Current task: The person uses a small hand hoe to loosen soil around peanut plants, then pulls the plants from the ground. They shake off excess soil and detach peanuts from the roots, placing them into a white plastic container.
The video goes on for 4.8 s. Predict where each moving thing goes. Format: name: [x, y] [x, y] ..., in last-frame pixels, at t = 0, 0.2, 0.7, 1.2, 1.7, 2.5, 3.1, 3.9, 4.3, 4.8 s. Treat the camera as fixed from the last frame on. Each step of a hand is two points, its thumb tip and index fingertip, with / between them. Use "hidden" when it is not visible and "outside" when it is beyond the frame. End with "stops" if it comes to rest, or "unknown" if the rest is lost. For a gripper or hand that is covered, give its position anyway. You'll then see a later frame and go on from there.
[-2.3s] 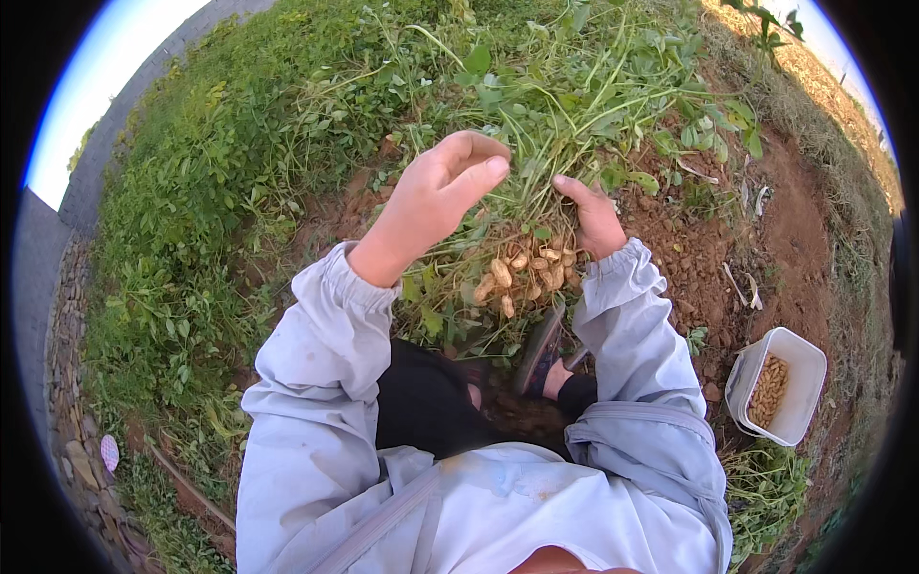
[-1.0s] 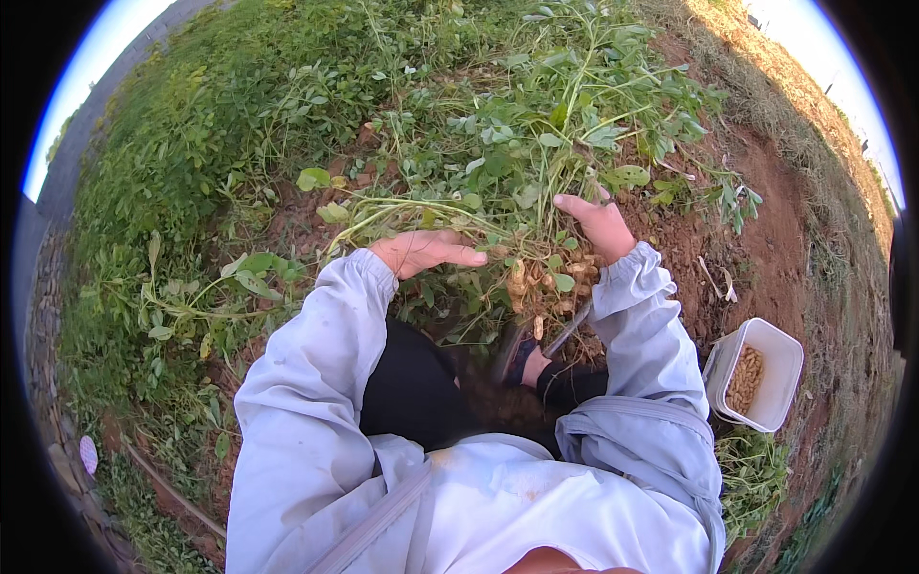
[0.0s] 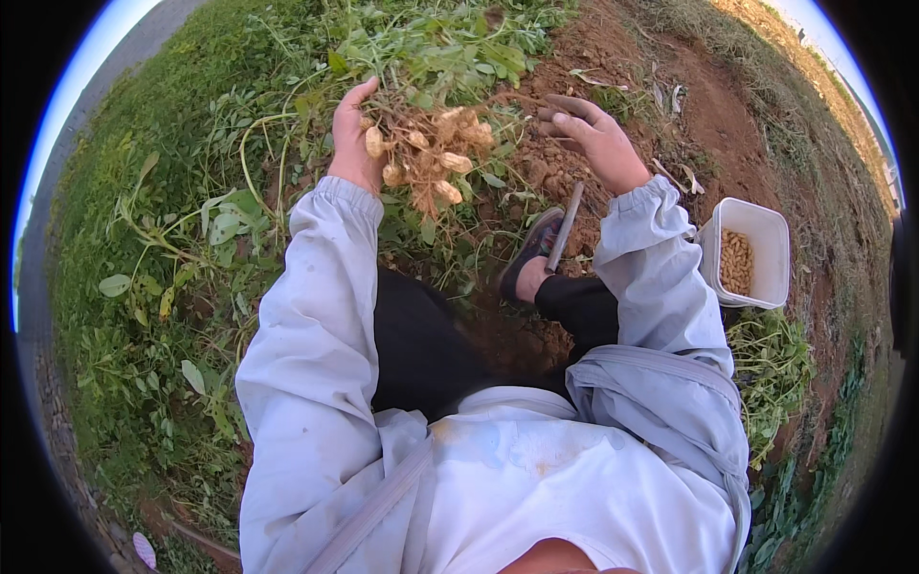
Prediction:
uprooted peanut plant with pods: [419, 126] [431, 129] [416, 148] [410, 161] [423, 163] [439, 127] [453, 125] [455, 122] [446, 147] [444, 138]
small metal hand hoe: [567, 222] [567, 222] [556, 220] [559, 226] [572, 199] stops
handful of peanut pods: hidden hidden hidden hidden hidden hidden [455, 206] [463, 139] [549, 160] hidden
left hand: [383, 81]/[397, 82] [377, 85]/[383, 85] [368, 101]/[373, 100] [367, 111]/[373, 112] [377, 116]/[384, 117] [405, 103]/[405, 106] [414, 97]/[409, 101] [427, 94]/[422, 95] [398, 96]/[402, 102] [394, 89]/[400, 90]
right hand: [559, 118]/[549, 104] [569, 190]/[570, 182] [553, 281]/[542, 271] [555, 305]/[546, 278] [499, 230]/[499, 221] [449, 164]/[462, 144] [455, 208]/[452, 206] [454, 147]/[471, 142] [551, 167]/[543, 172] [704, 246]/[692, 236]

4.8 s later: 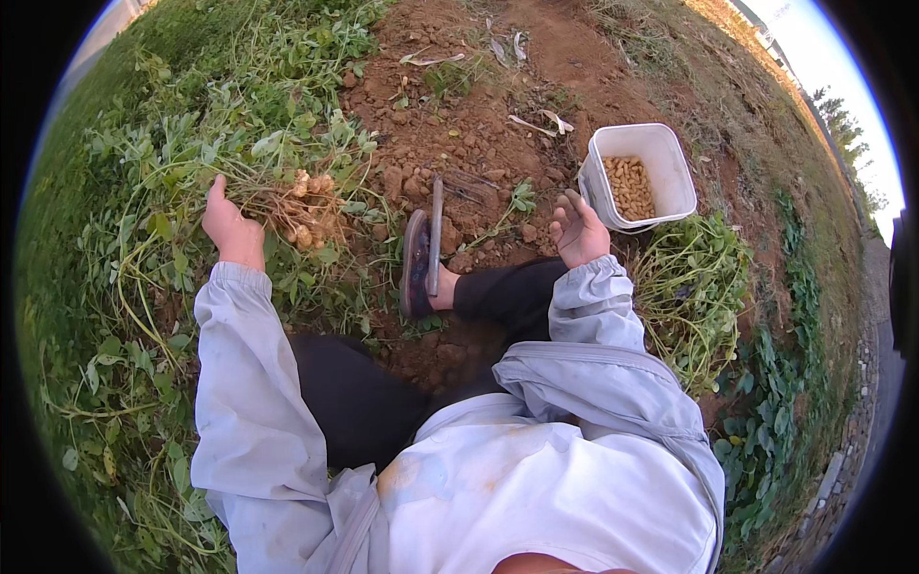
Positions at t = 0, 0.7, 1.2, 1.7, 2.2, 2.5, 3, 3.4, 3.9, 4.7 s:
uprooted peanut plant with pods: [284, 201] [245, 150] [256, 152] [322, 168] [335, 161] [343, 167] [343, 156] [327, 194] [299, 174] [328, 176]
left hand: [218, 175]/[225, 171] [176, 141]/[183, 125] [191, 139]/[207, 130] [259, 132]/[278, 134] [339, 416]/[343, 416] [460, 419]/[463, 422] [331, 200]/[339, 222] [338, 193]/[355, 195] [257, 179]/[288, 150] [280, 173]/[310, 147]
right hand: [591, 198]/[575, 191] [637, 109]/[622, 101] [418, 100]/[411, 105] [325, 146]/[324, 155] [334, 135]/[327, 145] [344, 130]/[337, 142] [351, 132]/[347, 137] [344, 196]/[332, 162] [387, 147]/[385, 142] [389, 231]/[394, 227]

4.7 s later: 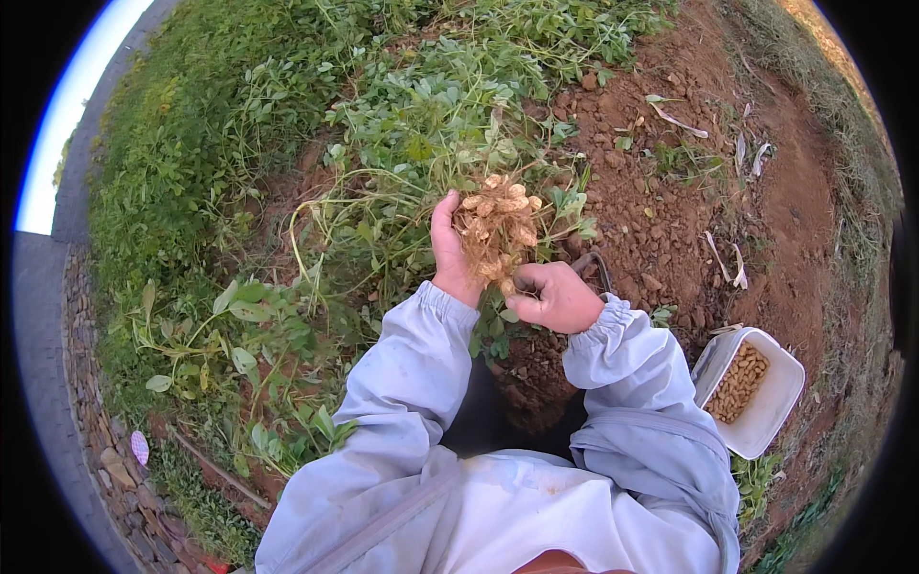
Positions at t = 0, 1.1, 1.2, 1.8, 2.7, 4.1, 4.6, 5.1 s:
uprooted peanut plant with pods: [492, 218] [466, 208] [470, 209] [483, 200] [496, 207] [465, 199] [482, 210] [491, 214]
handful of peanut pods: [507, 286] [543, 261] [545, 259] [522, 310] [520, 301] [774, 404] hidden hidden
left hand: [449, 187]/[493, 175] [419, 189]/[466, 162] [423, 191]/[470, 164] [438, 183]/[481, 161] [451, 191]/[492, 172] [430, 183]/[463, 164] [455, 191]/[481, 177] [467, 196]/[490, 185]
right hand: [503, 321]/[512, 312] [521, 272]/[520, 262] [517, 269]/[519, 260] [523, 325]/[521, 326] [508, 310]/[506, 307] [783, 406]/[781, 394] [758, 406]/[754, 402] [757, 384]/[751, 379]

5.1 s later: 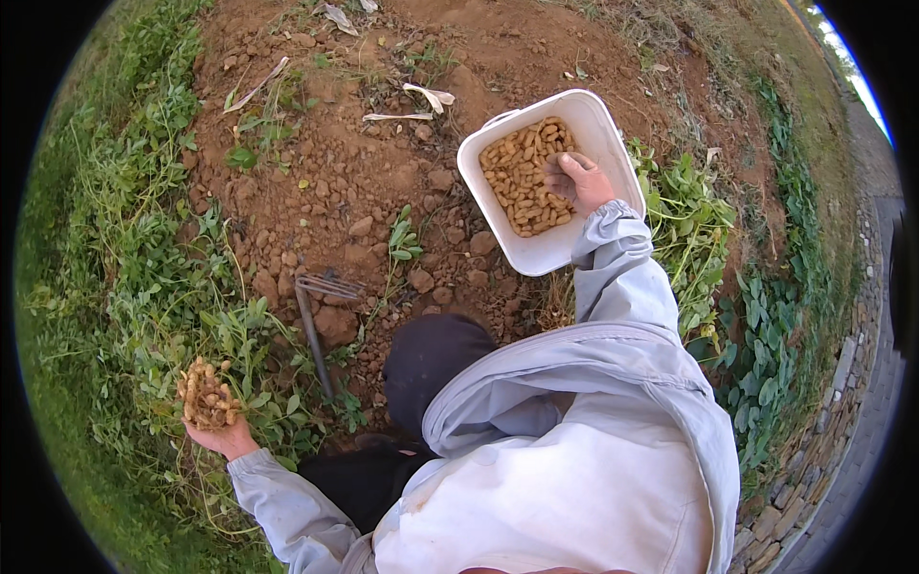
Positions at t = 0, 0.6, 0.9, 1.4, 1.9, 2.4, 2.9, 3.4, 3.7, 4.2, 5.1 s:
uprooted peanut plant with pods: [207, 392] [210, 387] [212, 385] [211, 384] [210, 390] [211, 391] [213, 398] [219, 384] [220, 378] [218, 382] [227, 378]
left hand: [185, 412]/[186, 380] [189, 402]/[190, 372] [189, 400]/[191, 369] [186, 402]/[193, 372] [186, 404]/[190, 370] [186, 408]/[188, 377] [190, 414]/[195, 383] [194, 398]/[202, 368] [195, 391]/[205, 359] [194, 399]/[201, 370] [203, 391]/[210, 356]
right hand: [558, 160]/[549, 162] [508, 208]/[509, 208] [511, 205]/[514, 201] [505, 196]/[500, 186] [515, 204]/[518, 197] [506, 167]/[511, 156] [495, 181]/[496, 175] [507, 185]/[506, 185] [517, 180]/[514, 179] [527, 199]/[519, 192] [496, 176]/[491, 179]

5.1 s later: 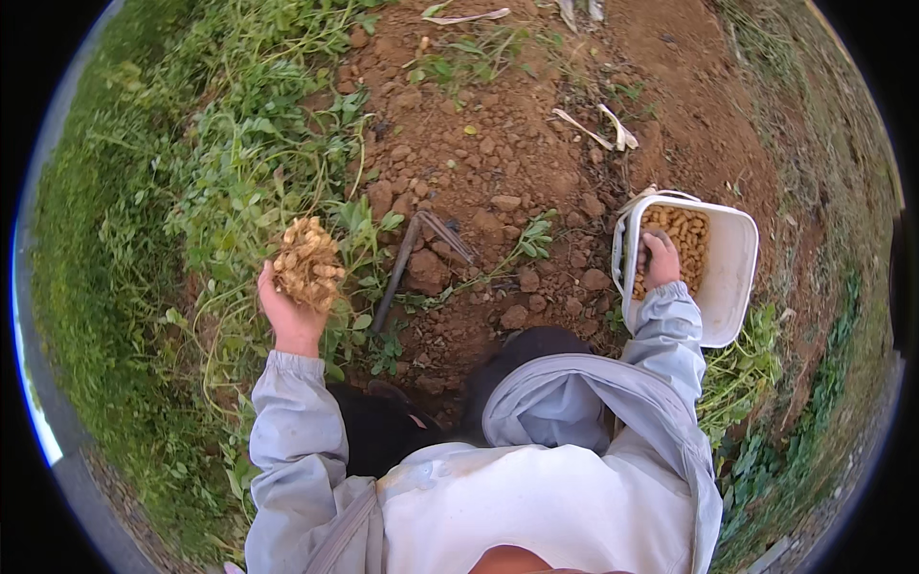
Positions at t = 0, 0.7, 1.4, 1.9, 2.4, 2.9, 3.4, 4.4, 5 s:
uprooted peanut plant with pods: [306, 263] [261, 282] [259, 274] [258, 272] [243, 273] [243, 266] [244, 266] [250, 254] [246, 258]
handful of peanut pods: hidden hidden [286, 373] hidden hidden hidden hidden hidden [274, 387]
left hand: [271, 261]/[299, 232] [226, 276]/[250, 249] [225, 273]/[244, 247] [220, 271]/[242, 245] [207, 274]/[226, 241] [204, 274]/[227, 237] [204, 273]/[233, 239] [218, 259]/[245, 232] [223, 265]/[236, 239]
right hand: [645, 235]/[638, 235] [286, 300]/[296, 270] [284, 386]/[291, 369] [299, 294]/[293, 299] [288, 291]/[287, 275] [285, 338]/[291, 311] [256, 322]/[270, 284] [263, 293]/[272, 259] [268, 380]/[269, 377]

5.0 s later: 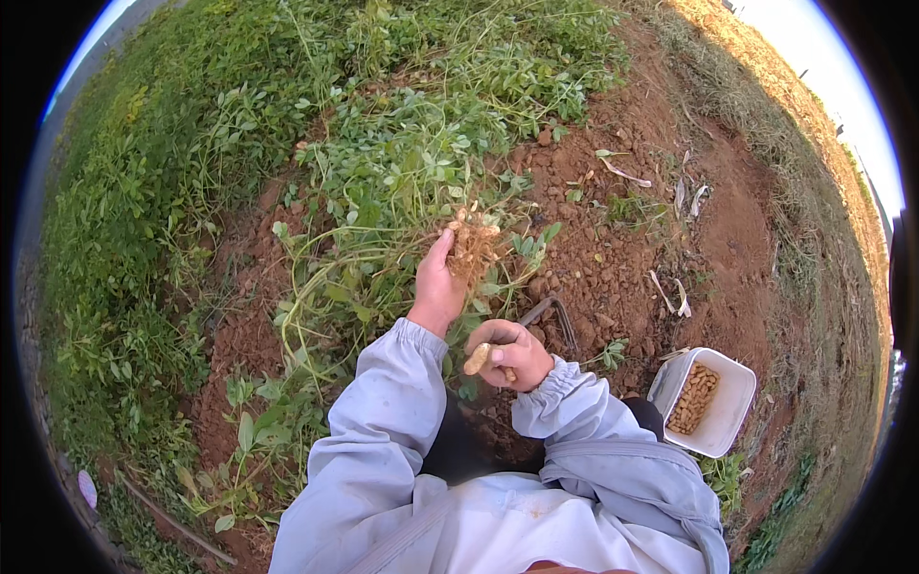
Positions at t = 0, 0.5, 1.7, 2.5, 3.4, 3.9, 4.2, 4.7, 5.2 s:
uprooted peanut plant with pods: [471, 244] [476, 270] [484, 254] [381, 230] [375, 242] [379, 253] [416, 257] [419, 261] [418, 254]
handful of peanut pods: [481, 359] hidden hidden hidden hidden hidden hidden [494, 341] [542, 280]
left hand: [444, 233]/[469, 224] [458, 255]/[486, 250] [457, 217]/[496, 205] [342, 216]/[380, 202] [341, 231]/[376, 217] [344, 236]/[384, 223] [376, 239]/[421, 229] [375, 242]/[414, 223] [378, 239]/[416, 216]
right hand: [491, 349]/[471, 349] [497, 280]/[506, 270] [602, 319]/[597, 303] [533, 378]/[538, 373] [552, 322]/[543, 341] [514, 336]/[520, 343] [463, 287]/[471, 267] [483, 339]/[473, 336] [542, 253]/[533, 252]

